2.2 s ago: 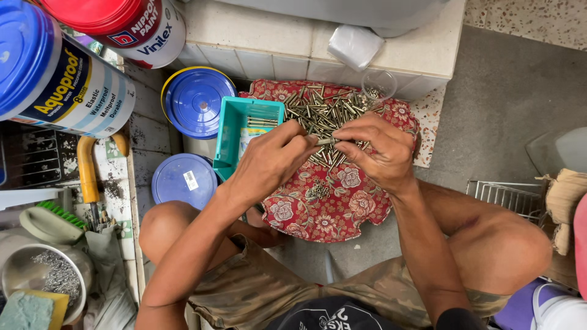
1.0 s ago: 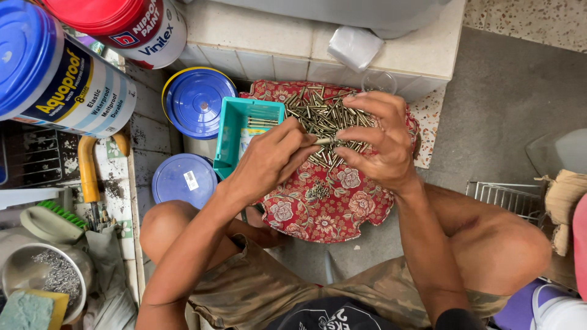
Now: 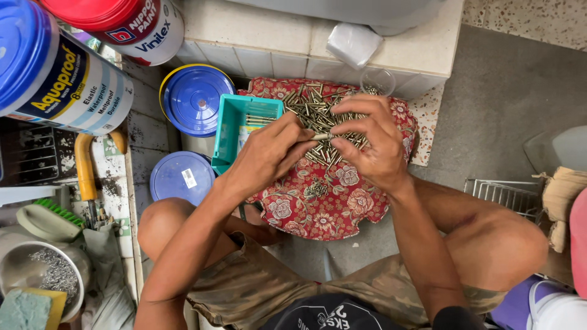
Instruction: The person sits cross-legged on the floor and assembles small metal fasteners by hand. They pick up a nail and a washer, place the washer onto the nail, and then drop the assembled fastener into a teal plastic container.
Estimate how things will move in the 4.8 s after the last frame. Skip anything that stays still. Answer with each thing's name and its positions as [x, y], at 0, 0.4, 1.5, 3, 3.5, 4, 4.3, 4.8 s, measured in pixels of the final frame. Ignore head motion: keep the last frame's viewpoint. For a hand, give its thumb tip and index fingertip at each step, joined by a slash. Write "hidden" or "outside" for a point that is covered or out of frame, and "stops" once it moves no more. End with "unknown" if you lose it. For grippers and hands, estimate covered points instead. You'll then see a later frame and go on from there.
assembled brass-coloured anchor bolt: [321, 137] [320, 137] [257, 144] hidden [254, 133] stops
long brass-coloured bolt: hidden hidden hidden hidden [311, 127] [300, 118] [300, 119] [322, 128]
left hand: [313, 143]/[307, 140] [313, 143]/[307, 139] [254, 129]/[252, 134] [276, 126]/[277, 118] [305, 138]/[313, 132] [300, 132]/[301, 125] [301, 132]/[301, 123] [313, 139]/[320, 130]
right hand: [334, 140]/[334, 130] [331, 142]/[332, 130] [335, 128]/[339, 121] [329, 125]/[329, 121] [320, 128]/[318, 115] [331, 156]/[332, 152] [331, 156]/[331, 151] [355, 115]/[357, 96]

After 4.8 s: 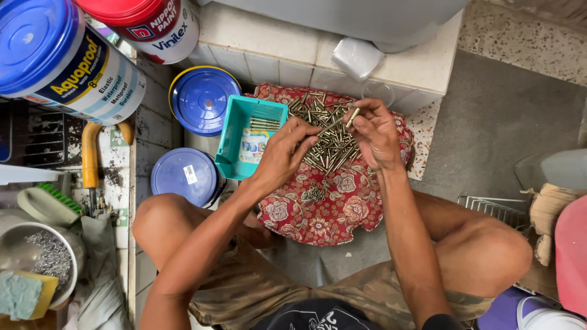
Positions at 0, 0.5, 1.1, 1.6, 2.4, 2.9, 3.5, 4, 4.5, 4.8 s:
long brass-coloured bolt: [326, 129] [328, 128] [327, 128] [327, 131] [322, 137] [319, 131] [310, 125] [319, 123] stops
brass-coloured metal sleeve: [352, 117] [353, 117] [351, 121] [339, 128] hidden hidden hidden hidden hidden hidden
left hand: [316, 138]/[323, 130] [314, 137]/[322, 132] [312, 134]/[317, 131] [312, 135]/[316, 135] [321, 142]/[324, 136] [314, 135]/[319, 128] [306, 127]/[307, 121] [304, 127]/[304, 120] [303, 126]/[304, 121] [308, 130]/[310, 122]
right hand: [357, 120]/[359, 103] [355, 119]/[363, 103] [350, 125]/[360, 110] [347, 131]/[350, 125] [333, 132]/[343, 122] [319, 147]/[323, 140] [330, 134]/[333, 130] [349, 124]/[349, 119] [347, 125]/[350, 119] [343, 129]/[345, 123]

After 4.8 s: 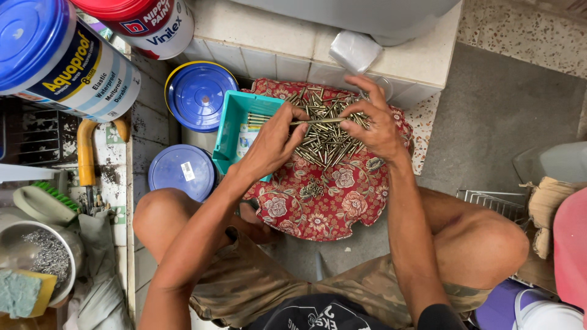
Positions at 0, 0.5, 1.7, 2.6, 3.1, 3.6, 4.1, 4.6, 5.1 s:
small metal washer: hidden hidden hidden hidden hidden hidden hidden [353, 124] [340, 128]
right hand: [340, 124]/[343, 117] [316, 156]/[313, 148] [332, 132]/[335, 125] [333, 128]/[338, 120] [330, 134]/[332, 118] [323, 189]/[320, 183] [321, 184]/[321, 180] [354, 129]/[357, 119] [342, 133]/[347, 120]

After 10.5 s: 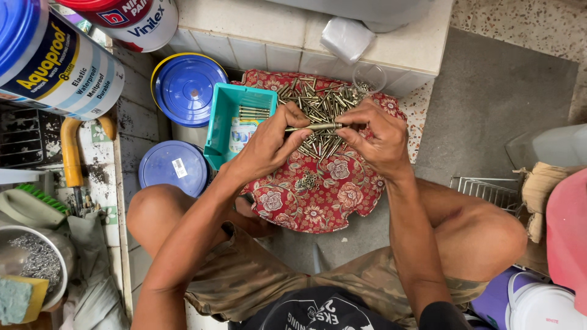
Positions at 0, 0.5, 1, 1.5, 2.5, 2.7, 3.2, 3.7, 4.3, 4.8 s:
long brass-coloured bolt: [314, 127] [314, 128] [316, 130] [318, 133] [326, 157] [323, 156] stops
small metal washer: [337, 126] [337, 127] [339, 129] [341, 132] [336, 157] [333, 155] [329, 154] stops
left hand: [306, 131]/[300, 126] [306, 133]/[301, 128] [307, 133]/[303, 129] [313, 138]/[317, 132] [327, 164]/[318, 164] [324, 162]/[315, 165] [323, 160]/[314, 162] stops
right hand: [338, 129]/[337, 121] [337, 131]/[335, 123] [342, 133]/[338, 122] [348, 130]/[342, 140] [339, 163]/[334, 153] [335, 159]/[328, 152] [334, 161]/[328, 153] [339, 156]/[333, 149] [333, 153]/[331, 147] [331, 153]/[331, 148]

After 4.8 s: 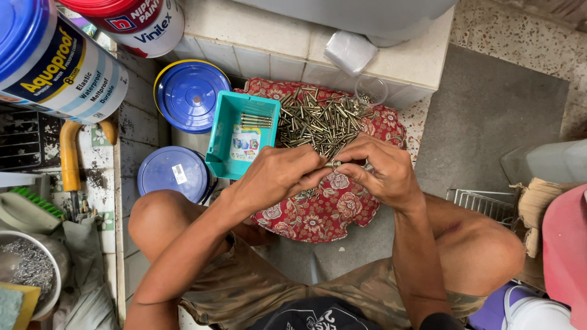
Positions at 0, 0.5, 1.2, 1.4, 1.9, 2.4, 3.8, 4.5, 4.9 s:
long brass-coloured bolt: [327, 164] [327, 163] [325, 163] [326, 163] [326, 164] [326, 164] [293, 129] [297, 136] [296, 137]
left hand: [328, 170]/[319, 171] [327, 168]/[319, 167] [326, 169]/[318, 168] [326, 168]/[317, 167] [326, 170]/[319, 169] [325, 169]/[313, 171] [299, 130]/[300, 128] [302, 135]/[305, 134] [302, 137]/[305, 134]
right hand: [336, 167]/[336, 161] [343, 163]/[350, 159] [336, 166]/[338, 161] [338, 167]/[340, 162] [336, 166]/[335, 158] [336, 167]/[335, 159] [317, 172]/[315, 167] [305, 183]/[309, 183] [302, 179]/[302, 175]

